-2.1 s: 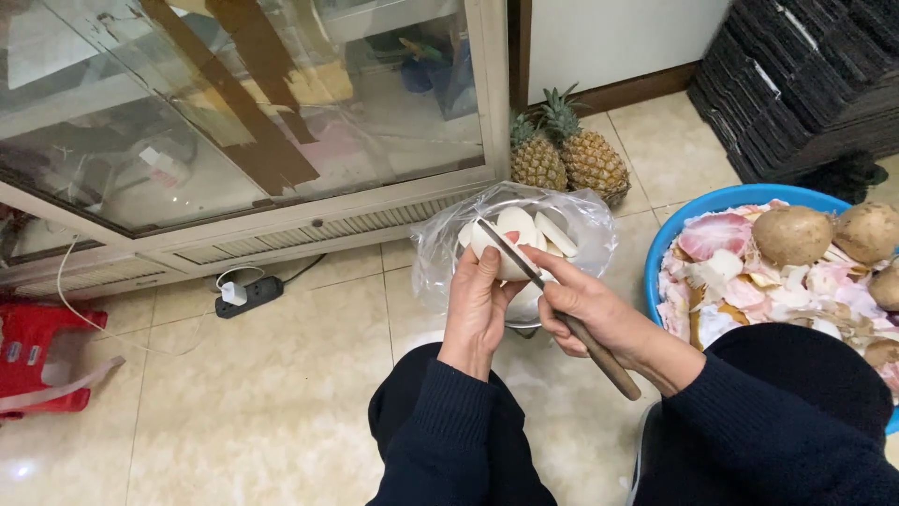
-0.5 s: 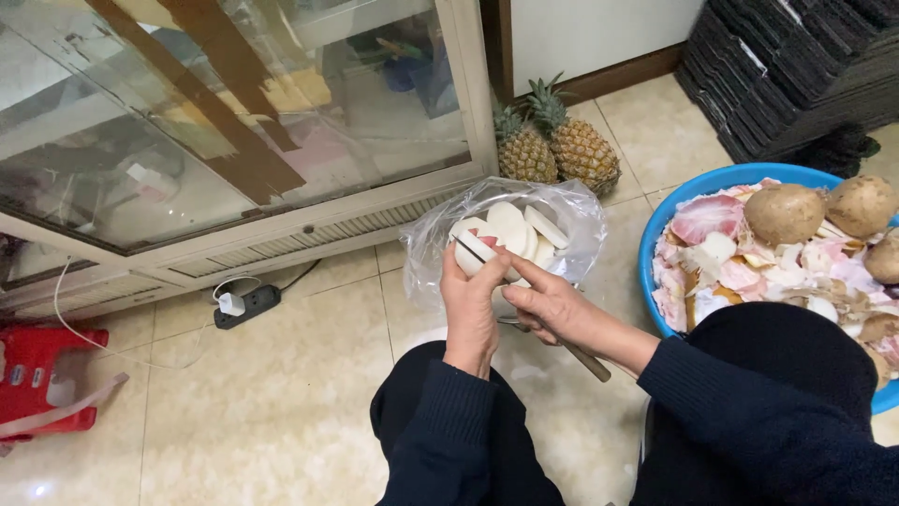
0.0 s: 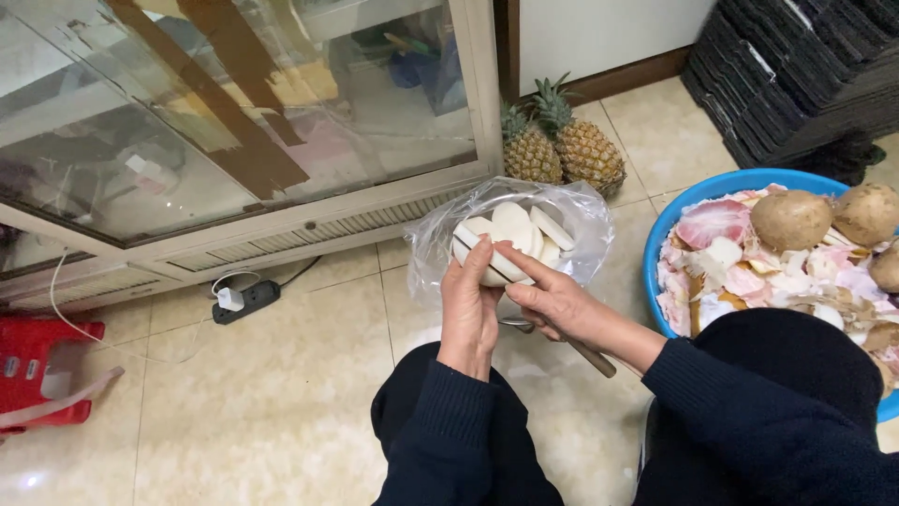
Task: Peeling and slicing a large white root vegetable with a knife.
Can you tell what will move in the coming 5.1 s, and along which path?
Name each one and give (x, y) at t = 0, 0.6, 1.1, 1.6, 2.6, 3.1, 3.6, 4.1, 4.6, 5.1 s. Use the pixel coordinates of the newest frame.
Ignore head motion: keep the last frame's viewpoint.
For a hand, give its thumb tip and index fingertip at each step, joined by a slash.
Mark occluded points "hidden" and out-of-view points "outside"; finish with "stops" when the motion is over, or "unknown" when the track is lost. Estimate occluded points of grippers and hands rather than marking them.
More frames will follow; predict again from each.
wooden-handled knife: (534, 305) (566, 267) (562, 272) (581, 291) (639, 219) (607, 200) (626, 118) (651, 125) (562, 214) (728, 155)
peeled white jicama chunk: (478, 259) (469, 258) (472, 238) (473, 238) (479, 241) (479, 241) hidden hidden hidden hidden
clear plastic bag of white slices: (511, 239) (511, 239) (511, 239) (511, 239) (512, 263) (501, 252) (512, 233) (506, 247) (506, 234) (506, 234)
left hand: (486, 243)/(483, 237) (464, 234)/(469, 235) (477, 234)/(459, 240) (497, 274)/(471, 244) (497, 285)/(461, 243) (423, 242)/(389, 222) (402, 192)/(352, 149) (414, 230)/(360, 182) (459, 262)/(459, 250) (525, 245)/(509, 206)
right hand: (512, 285)/(502, 245) (553, 215)/(559, 272) (545, 228)/(550, 271) (557, 254)/(559, 269) (606, 248)/(637, 148) (584, 202)/(600, 126) (616, 119)/(604, 80) (626, 135)/(647, 49) (548, 216)/(548, 143) (703, 158)/(713, 66)

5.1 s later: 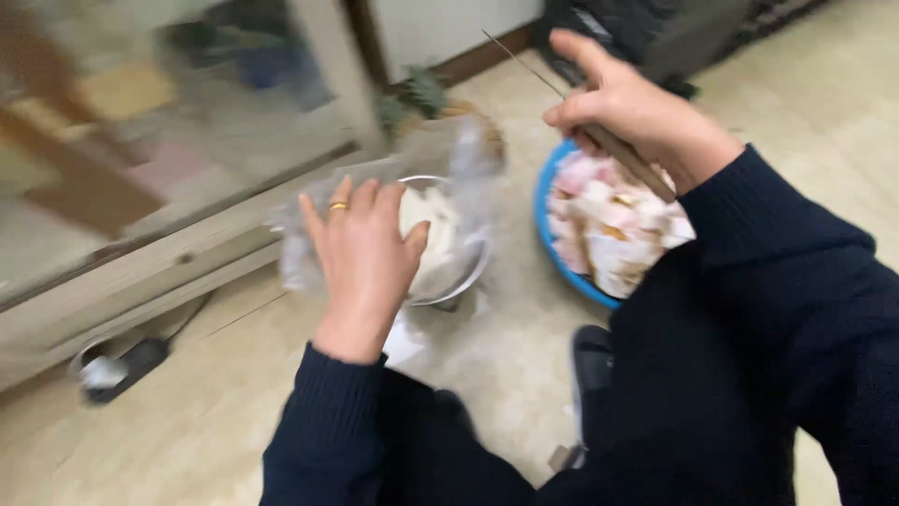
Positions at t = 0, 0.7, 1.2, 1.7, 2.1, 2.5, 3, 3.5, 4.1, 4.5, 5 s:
wooden-handled knife: (583, 118) outside outside outside outside outside outside (883, 271) (874, 263) (811, 286) (787, 292)
large round jicama: hidden (844, 282) (844, 282) (844, 282) (819, 272) (820, 273) (888, 196) (873, 205) (805, 213) (796, 219) (790, 226)
left hand: (425, 229)/(402, 194) (714, 300)/(710, 288) (784, 307)/(785, 299) (744, 262)/(741, 250) (771, 312)/(780, 276) (764, 307)/(791, 278) (779, 222)/(747, 195) (748, 227)/(737, 206) (713, 227)/(713, 221) (697, 235)/(699, 217) (693, 249)/(684, 217)
right hand: (562, 123)/(556, 41) outside outside outside outside outside outside outside/(861, 276) (890, 243)/(849, 199) (802, 276)/(790, 218) (774, 293)/(767, 232)

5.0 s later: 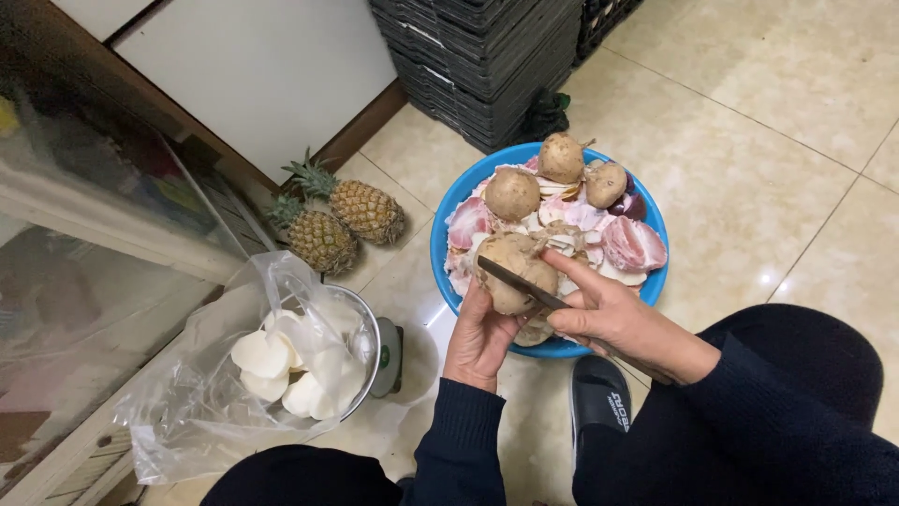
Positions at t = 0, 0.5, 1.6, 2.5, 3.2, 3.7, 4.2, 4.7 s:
wooden-handled knife: (573, 312) (570, 312) (566, 291) (569, 276) (575, 268) (577, 260) (586, 268) (562, 287)
large round jicama: (515, 273) (517, 274) (516, 275) (517, 247) (484, 265) (481, 268) (460, 267) (487, 281)
left hand: (488, 294)/(491, 251) (500, 299)/(483, 245) (518, 297)/(490, 250) (507, 274)/(494, 260) (494, 269)/(469, 259) (483, 276)/(466, 257) (448, 293)/(464, 251) (499, 290)/(473, 257)
right hand: (555, 322)/(545, 253) (550, 322)/(539, 260) (547, 283)/(545, 258) (566, 246)/(559, 251) (567, 238)/(569, 245) (567, 231)/(577, 240) (570, 240)/(580, 250) (542, 307)/(525, 241)

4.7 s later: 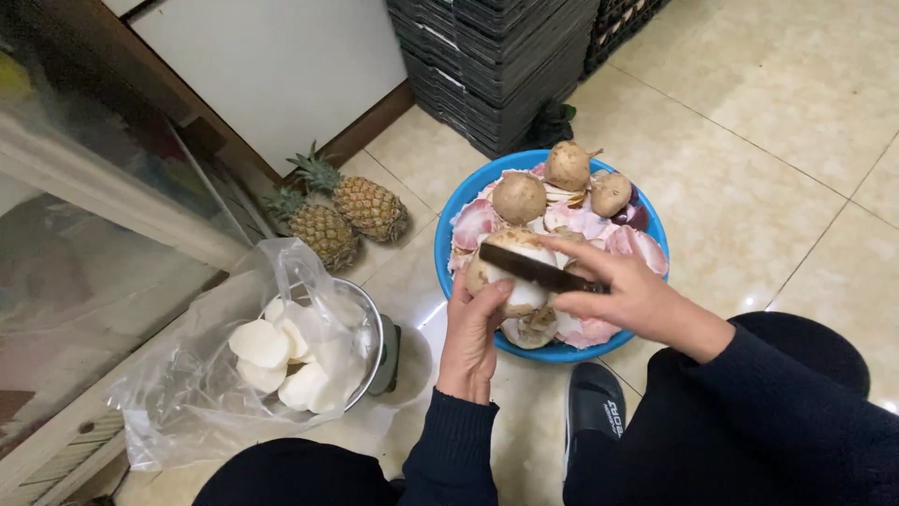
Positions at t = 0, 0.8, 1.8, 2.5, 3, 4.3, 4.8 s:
wooden-handled knife: (579, 287) (582, 279) (594, 294) (581, 292) (601, 289) (571, 285) (599, 289)
large round jicama: (511, 273) (519, 286) (530, 296) (522, 297) (527, 297) (511, 287) (517, 291)
left hand: (515, 286)/(489, 253) (527, 299)/(498, 263) (526, 307)/(513, 275) (528, 302)/(514, 275) (526, 313)/(506, 271) (514, 303)/(492, 260) (515, 319)/(492, 265)
right hand: (558, 305)/(544, 239) (567, 278)/(553, 254) (567, 310)/(547, 251) (555, 312)/(540, 270) (570, 265)/(554, 255) (546, 306)/(530, 249) (569, 272)/(553, 254)

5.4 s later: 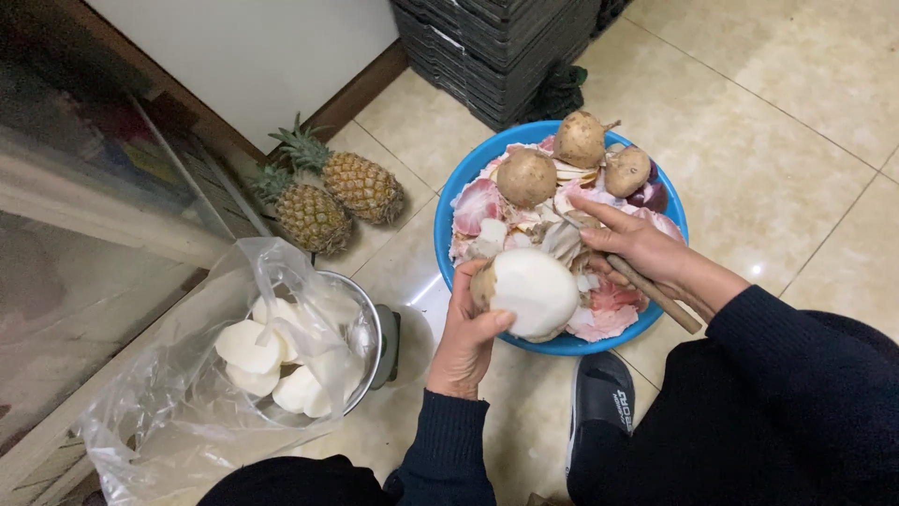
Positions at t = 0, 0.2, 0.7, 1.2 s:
wooden-handled knife: (618, 264) (610, 254) (587, 297) (598, 288)
left hand: (514, 319)/(488, 257) (512, 305)/(489, 257) (513, 306)/(501, 271) (526, 297)/(517, 263)
right hand: (583, 227)/(570, 204) (580, 233)/(577, 200) (560, 323)/(527, 261) (571, 314)/(539, 257)

